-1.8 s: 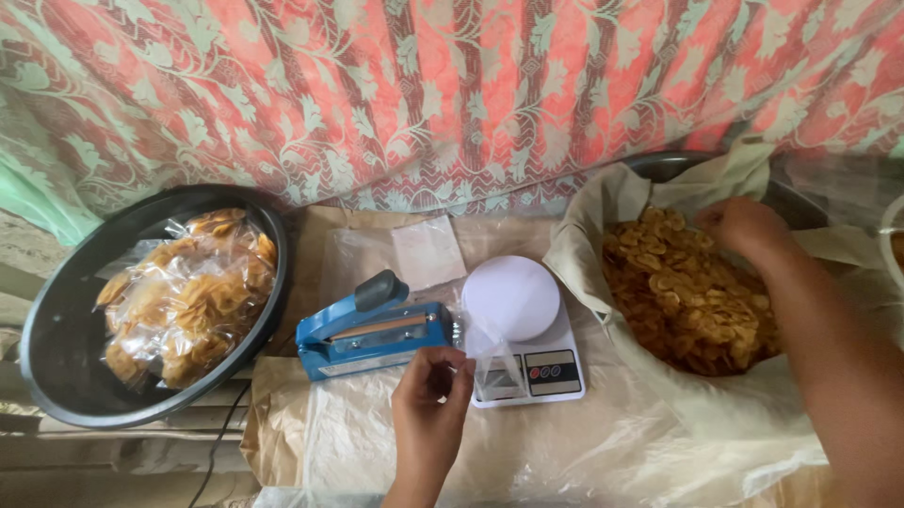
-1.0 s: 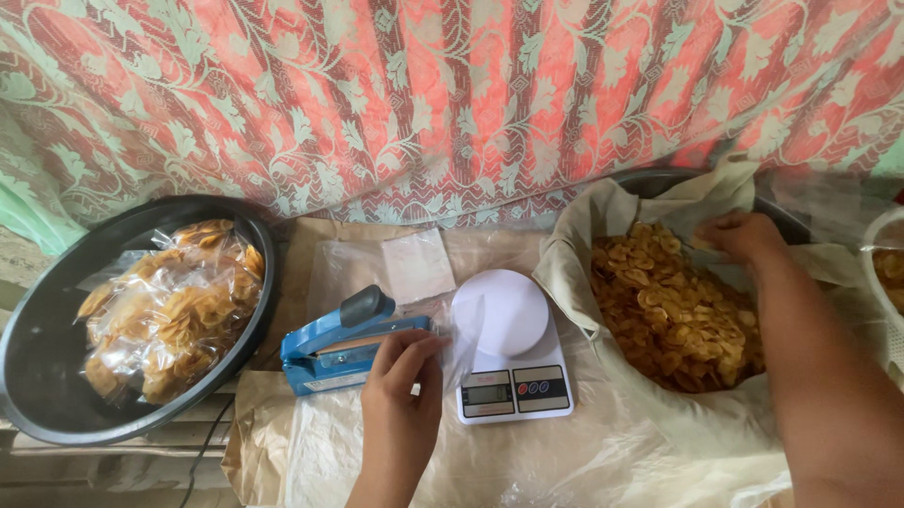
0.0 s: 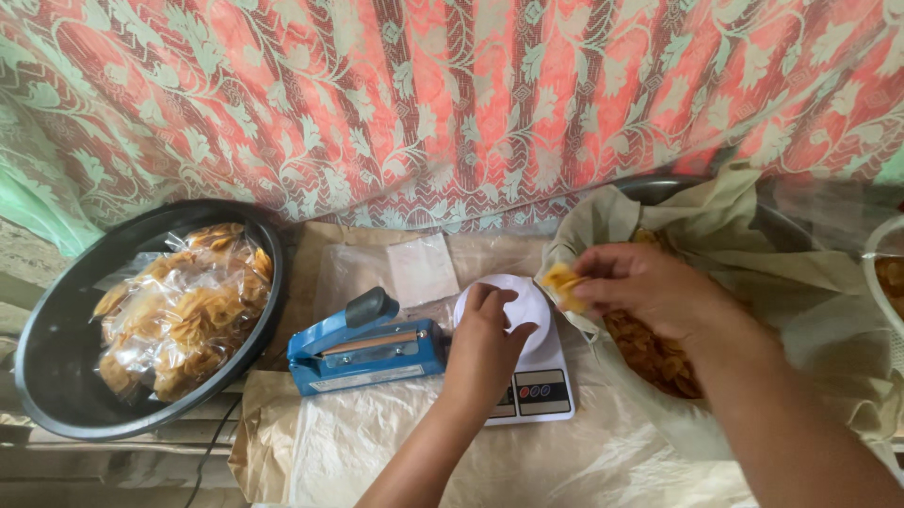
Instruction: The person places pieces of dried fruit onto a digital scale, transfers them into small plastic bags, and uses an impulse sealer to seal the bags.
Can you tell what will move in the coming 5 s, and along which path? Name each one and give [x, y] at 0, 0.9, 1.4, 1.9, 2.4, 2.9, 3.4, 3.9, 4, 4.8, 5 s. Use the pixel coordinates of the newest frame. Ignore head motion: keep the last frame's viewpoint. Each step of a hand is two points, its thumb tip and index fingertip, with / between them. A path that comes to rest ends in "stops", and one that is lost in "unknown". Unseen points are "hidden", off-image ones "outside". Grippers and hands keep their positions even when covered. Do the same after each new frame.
small clear plastic bag: [514, 319] [521, 317] [518, 314] [510, 306] [525, 318] [516, 321] [512, 313] [526, 312] [530, 312] [475, 332] [470, 338]
pinch of yellow banana chips: [564, 286] [532, 298] [522, 314] [513, 306] hidden hidden hidden hidden hidden hidden hidden
pinch of yellow banana chips: hidden hidden hidden hidden [529, 294] [519, 324] [514, 313] hidden hidden hidden hidden
round banana chip: hidden hidden hidden hidden hidden hidden hidden [601, 251] [569, 280] [465, 277] [464, 274]
left hand: [533, 329]/[515, 298] [535, 323]/[531, 280] [512, 320]/[502, 275] [507, 315]/[499, 271] [523, 326]/[518, 277] [508, 327]/[512, 285] [505, 319]/[506, 275] [520, 324]/[523, 278] [524, 323]/[527, 276] [463, 352]/[467, 299] [461, 358]/[463, 307]
right hand: [580, 290]/[571, 281] [521, 304]/[528, 296] [577, 249]/[570, 245] [673, 264]/[677, 259] [535, 297]/[520, 280] [596, 233]/[593, 223] [657, 238]/[659, 230] [624, 243]/[616, 236] [581, 270]/[570, 263] [479, 281]/[474, 274] [464, 281]/[468, 266]

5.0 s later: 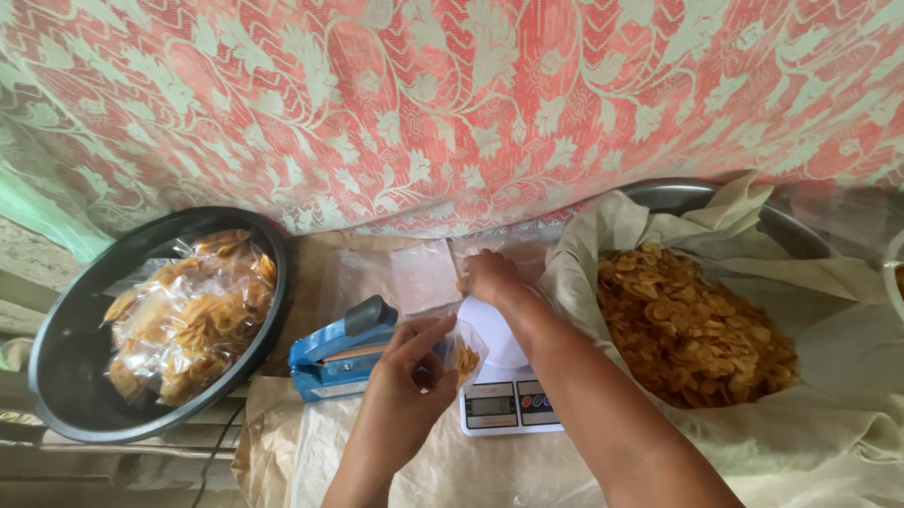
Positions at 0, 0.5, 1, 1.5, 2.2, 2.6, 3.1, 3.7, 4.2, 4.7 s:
small clear plastic bag: [463, 354] [485, 331] [500, 321] [501, 322] [500, 321] [500, 320] [519, 327] [518, 323] [517, 327] [520, 318]
round banana chip: [463, 279] [457, 236] [505, 313] [504, 315] [502, 314] [502, 314] [522, 323] [520, 318] hidden hidden
golden banana chip: hidden hidden hidden hidden hidden hidden [675, 334] [603, 301] [521, 308] [523, 311]
left hand: [454, 375]/[457, 321] [482, 337]/[476, 293] [494, 324]/[491, 278] [493, 324]/[490, 281] [492, 325]/[488, 279] [491, 330]/[490, 282] [512, 335]/[512, 288] [515, 338]/[517, 288] [509, 331]/[513, 290] [513, 329]/[514, 282]
right hand: [462, 287]/[467, 271] [469, 231]/[468, 224] [587, 231]/[583, 225] [653, 348]/[627, 315] [677, 299]/[673, 285] [666, 264]/[667, 261] [669, 339]/[667, 327] [634, 301]/[631, 288] [520, 316]/[512, 288] unknown

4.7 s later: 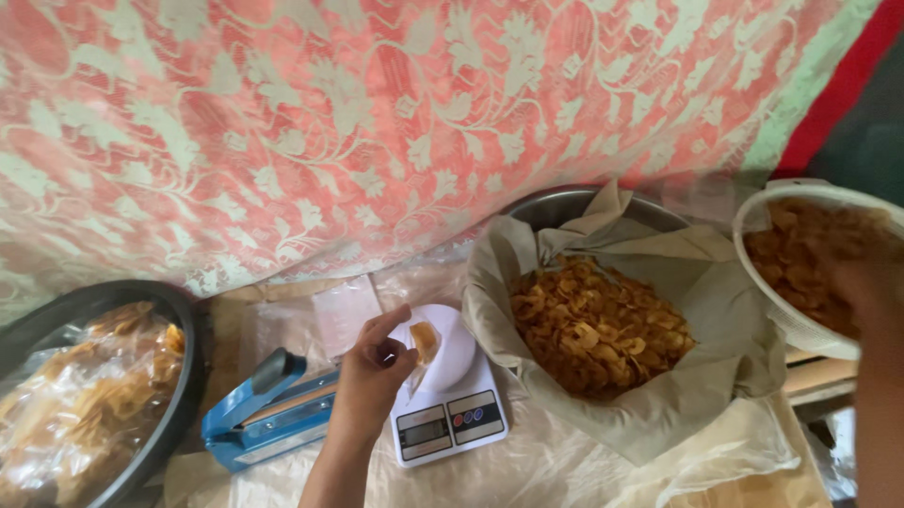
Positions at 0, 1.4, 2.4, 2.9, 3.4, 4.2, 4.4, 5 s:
small clear plastic bag: [421, 343] [419, 349] [442, 356] [444, 346] [417, 349] [443, 356] [461, 353] [428, 347]
golden banana chip: hidden [642, 342] [439, 352] hidden hidden hidden hidden hidden
golden banana chip: hidden hidden hidden hidden hidden [527, 300] [454, 335] hidden
left hand: [416, 355]/[409, 310] [412, 363]/[406, 317] [440, 363]/[442, 318] [422, 351]/[437, 324] [397, 334]/[406, 310] [427, 344]/[436, 319] [444, 341]/[452, 313] [412, 345]/[422, 310]

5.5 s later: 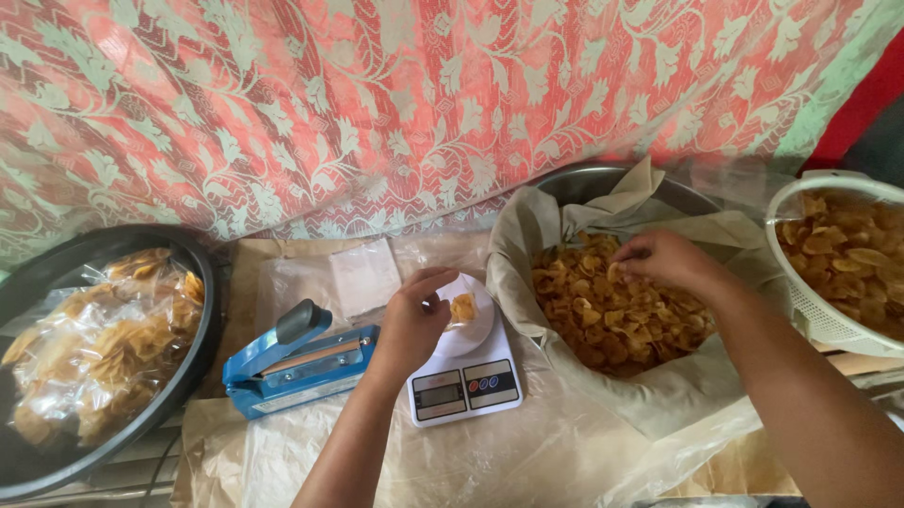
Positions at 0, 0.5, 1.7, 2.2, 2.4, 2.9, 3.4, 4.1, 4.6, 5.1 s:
small clear plastic bag: [460, 309] [462, 307] [436, 297] [453, 300] [456, 304] [456, 306] [467, 315] [445, 306] [443, 290] [439, 274]
golden banana chip: [616, 271] [457, 298] hidden hidden hidden hidden hidden hidden hidden hidden
golden banana chip: hidden hidden hidden hidden hidden [599, 254] [465, 296] hidden hidden hidden
left hand: [445, 307]/[458, 274] [446, 312]/[458, 280] [418, 296]/[432, 274] [432, 296]/[447, 275] [430, 298]/[444, 277] [433, 301]/[446, 279] [447, 306]/[458, 282] [429, 302]/[439, 275] [407, 287]/[423, 270] [402, 275]/[418, 259]
right hand: [623, 272]/[615, 264] [469, 288]/[455, 275] [650, 322]/[639, 293] [564, 288]/[556, 277] [581, 280]/[576, 265] [602, 252]/[600, 248] [483, 295]/[472, 284] [447, 302]/[439, 283] [451, 280]/[460, 281] [469, 277]/[458, 268]

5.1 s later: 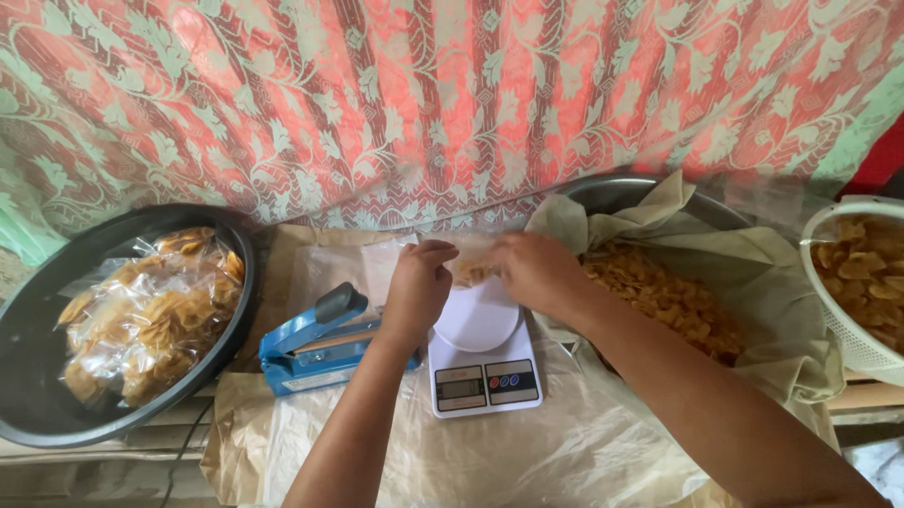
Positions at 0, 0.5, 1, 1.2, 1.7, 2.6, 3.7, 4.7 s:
small clear plastic bag: [473, 271] [474, 306] [471, 313] stops
left hand: [439, 269]/[455, 254] [454, 340]/[472, 322] [438, 360]/[454, 338] [435, 367]/[452, 344] [441, 390]/[455, 369] [438, 395]/[451, 373] [434, 400]/[446, 371] [429, 403]/[445, 377]
right hand: [504, 275]/[494, 266] [527, 339]/[508, 327] [671, 291]/[662, 271] [671, 306]/[660, 280] [652, 348]/[634, 308] [589, 304]/[578, 286] [517, 349]/[508, 331] [644, 322]/[627, 300]

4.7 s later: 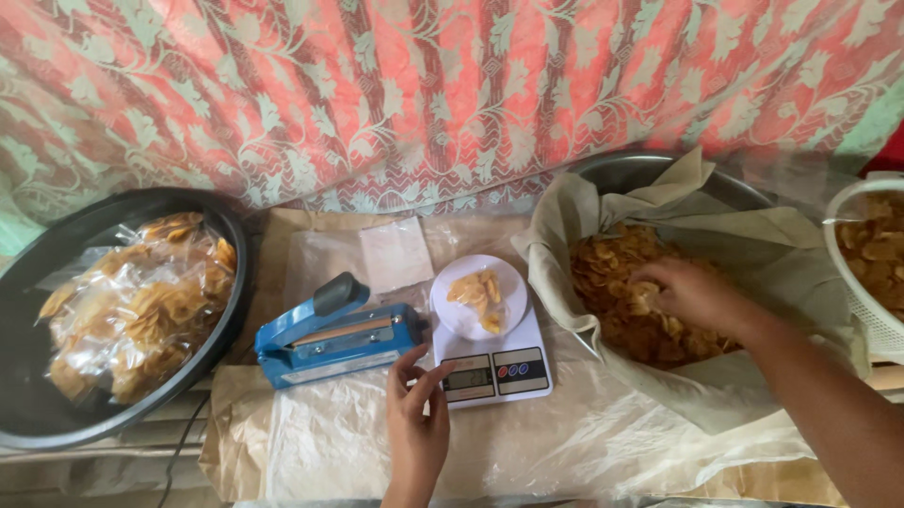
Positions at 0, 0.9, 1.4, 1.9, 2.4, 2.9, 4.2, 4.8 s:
small clear plastic bag: [477, 296] [477, 296] [478, 302] [480, 296] [479, 294] [485, 301] [485, 304] [482, 332]
golden banana chip: [643, 296] [576, 337] [491, 335] [494, 329] [483, 311] hidden hidden hidden
left hand: [434, 390]/[450, 363] [440, 391]/[454, 364] [469, 389]/[488, 352] [470, 360]/[494, 333] [459, 322]/[457, 308] [445, 311]/[448, 292] [453, 294]/[426, 264] [445, 322]/[448, 324]
right hand: [651, 299]/[633, 277] [585, 338]/[583, 329] [533, 346]/[513, 328] [534, 348]/[519, 333] [519, 311]/[514, 302] [536, 299]/[525, 288] [511, 279]/[497, 278] [490, 298]/[476, 290]

